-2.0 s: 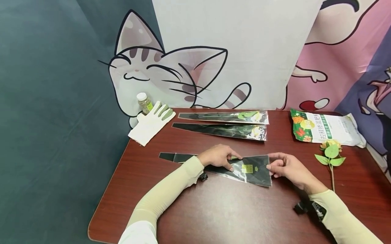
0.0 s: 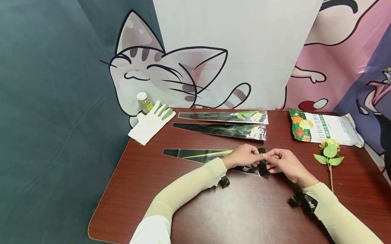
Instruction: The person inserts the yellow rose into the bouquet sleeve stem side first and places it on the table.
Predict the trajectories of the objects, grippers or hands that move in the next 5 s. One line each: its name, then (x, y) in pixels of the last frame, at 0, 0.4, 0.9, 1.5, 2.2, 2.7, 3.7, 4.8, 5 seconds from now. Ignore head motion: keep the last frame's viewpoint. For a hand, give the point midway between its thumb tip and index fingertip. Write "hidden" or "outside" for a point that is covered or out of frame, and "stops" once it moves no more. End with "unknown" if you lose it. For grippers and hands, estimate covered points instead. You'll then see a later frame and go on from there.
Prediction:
right hand: (265, 159) (263, 159) (265, 158) (265, 159) (267, 155) (279, 155) (325, 165) (331, 189) (330, 188)

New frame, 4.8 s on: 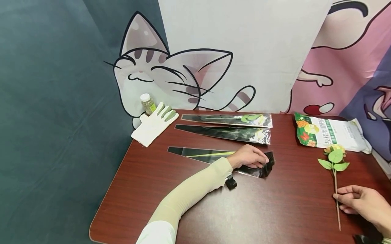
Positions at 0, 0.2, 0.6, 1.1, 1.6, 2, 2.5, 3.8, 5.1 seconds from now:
yellow rose with stem: (335, 172) (335, 172) (337, 170) (331, 161) (326, 154) (320, 145) (314, 137) (299, 137) (298, 138)
left hand: (270, 163) (270, 163) (269, 163) (269, 162) (269, 162) (269, 162) (269, 162) (269, 159) (272, 150)
right hand: (337, 196) (336, 195) (336, 187) (324, 182) (317, 171) (308, 160) (298, 149) (284, 148) (279, 146)

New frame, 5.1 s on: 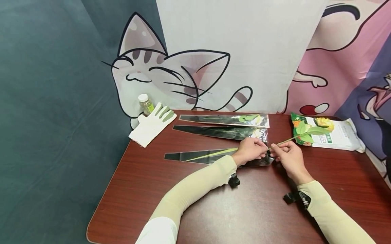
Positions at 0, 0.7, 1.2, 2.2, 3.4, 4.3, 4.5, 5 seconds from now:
yellow rose with stem: (294, 138) (290, 136) (292, 135) (286, 140) (282, 141) (277, 143) (276, 143) (274, 143)
right hand: (276, 146) (276, 141) (281, 139) (275, 144) (281, 141) (274, 144) (273, 145) (271, 145)

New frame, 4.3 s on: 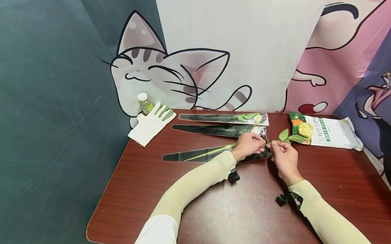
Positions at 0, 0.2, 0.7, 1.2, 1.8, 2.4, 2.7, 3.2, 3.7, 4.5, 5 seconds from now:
yellow rose with stem: (277, 142) (275, 142) (274, 142) (273, 141) (273, 142) (270, 143) (268, 143) stops

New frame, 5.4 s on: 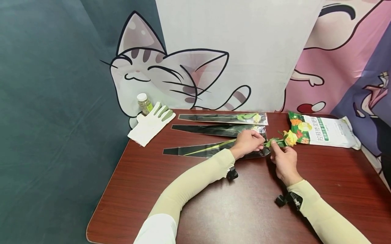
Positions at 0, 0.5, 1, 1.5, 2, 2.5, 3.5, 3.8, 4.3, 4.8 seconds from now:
yellow rose with stem: (263, 144) (258, 145) (257, 144) (258, 143) (257, 143) (253, 144) (250, 143) (249, 144) (247, 144) (243, 145)

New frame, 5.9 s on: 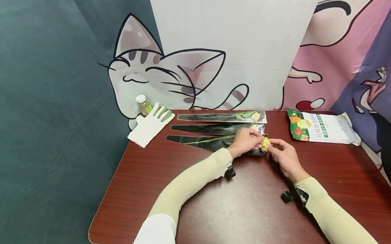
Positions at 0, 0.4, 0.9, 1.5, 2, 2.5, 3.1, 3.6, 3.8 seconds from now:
yellow rose with stem: (238, 144) (235, 144) (231, 145) (229, 145) (228, 145) (228, 145) (229, 145) (234, 144) (233, 145)
left hand: (264, 139) (266, 140) (266, 141) (266, 141) (264, 138) (249, 140) (237, 147) stops
right hand: (267, 144) (263, 145) (260, 147) (258, 147) (265, 144) (264, 143) (262, 145) (265, 146) (266, 144)

